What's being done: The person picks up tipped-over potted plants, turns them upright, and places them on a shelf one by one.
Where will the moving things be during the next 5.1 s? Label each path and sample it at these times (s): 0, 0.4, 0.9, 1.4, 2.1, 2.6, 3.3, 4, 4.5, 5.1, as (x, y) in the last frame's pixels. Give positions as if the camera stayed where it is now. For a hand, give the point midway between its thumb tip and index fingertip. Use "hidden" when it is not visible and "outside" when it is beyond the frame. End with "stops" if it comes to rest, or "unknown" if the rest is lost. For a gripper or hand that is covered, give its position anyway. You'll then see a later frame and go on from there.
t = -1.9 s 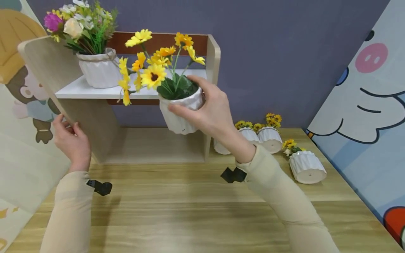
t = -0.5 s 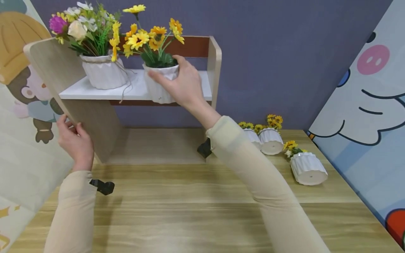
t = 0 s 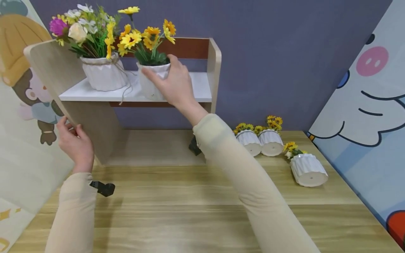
white pot with yellow and orange daisies: (154, 80) (147, 77) (143, 74) (140, 74) (142, 73) stops
right hand: (156, 60) (149, 57) (145, 56) (141, 55) (148, 55) (153, 64) (163, 74) (177, 91) (188, 107) (219, 122)

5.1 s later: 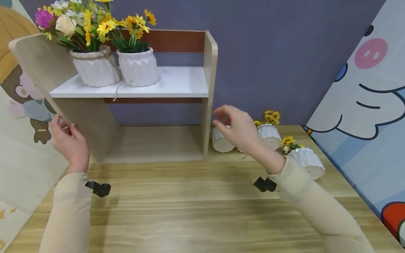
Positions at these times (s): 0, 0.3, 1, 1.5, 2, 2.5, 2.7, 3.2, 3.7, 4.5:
white pot with yellow sunflowers and a red bloom: (307, 163) (307, 163) (307, 163) (307, 163) (307, 163) (302, 162) (303, 163) (303, 163) (300, 162) (297, 160)
left hand: (63, 116) (63, 115) (55, 110) (50, 102) stops
right hand: (216, 118) (227, 123) (254, 135) (278, 140) (297, 143) (297, 151) (297, 153) (303, 154) stops

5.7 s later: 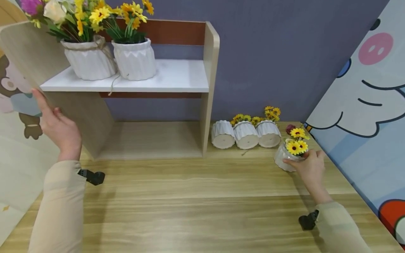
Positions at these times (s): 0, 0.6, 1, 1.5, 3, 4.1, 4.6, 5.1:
white pot with yellow sunflowers and a red bloom: (289, 157) (290, 157) (289, 158) (288, 157) (278, 141) (247, 128) (213, 115) (190, 98)
right hand: (299, 161) (303, 154) (300, 153) (299, 152) (285, 128) (251, 113) (215, 97) (190, 78)

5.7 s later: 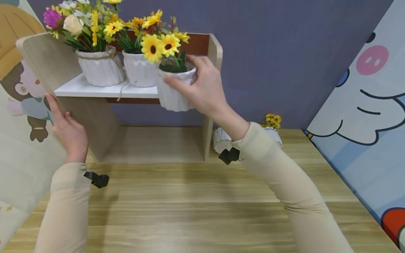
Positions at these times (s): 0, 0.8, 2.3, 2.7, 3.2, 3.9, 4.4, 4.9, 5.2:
white pot with yellow sunflowers and a red bloom: (177, 88) (179, 75) (181, 69) stops
right hand: (177, 66) (181, 53) (188, 53) (191, 58) (198, 83) (224, 113) (225, 123) (226, 129) (224, 130)

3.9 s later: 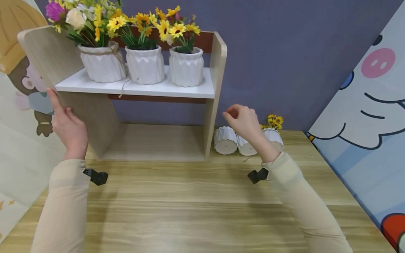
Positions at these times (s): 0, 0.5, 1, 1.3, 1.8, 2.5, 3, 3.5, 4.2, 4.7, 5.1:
white pot with red succulent: (226, 141) (226, 141) (225, 140) (225, 139) (225, 140) (223, 144) (228, 151) (230, 156) (228, 156) (226, 161) (218, 170)
right hand: (226, 113) (227, 123) (227, 128) (226, 130) (224, 130) (221, 141) (229, 152) (234, 161) (229, 150) (227, 156) (217, 165)

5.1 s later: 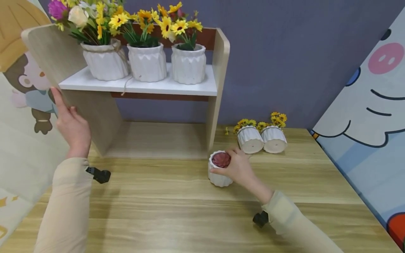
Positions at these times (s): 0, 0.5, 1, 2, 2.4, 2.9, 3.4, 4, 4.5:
white pot with red succulent: (220, 169) (194, 172) (178, 155) (174, 145) (170, 144) (156, 138) (147, 135) (136, 132) (134, 131)
right hand: (219, 163) (193, 166) (176, 150) (174, 139) (172, 139) (159, 133) (148, 131) (138, 129) (138, 126)

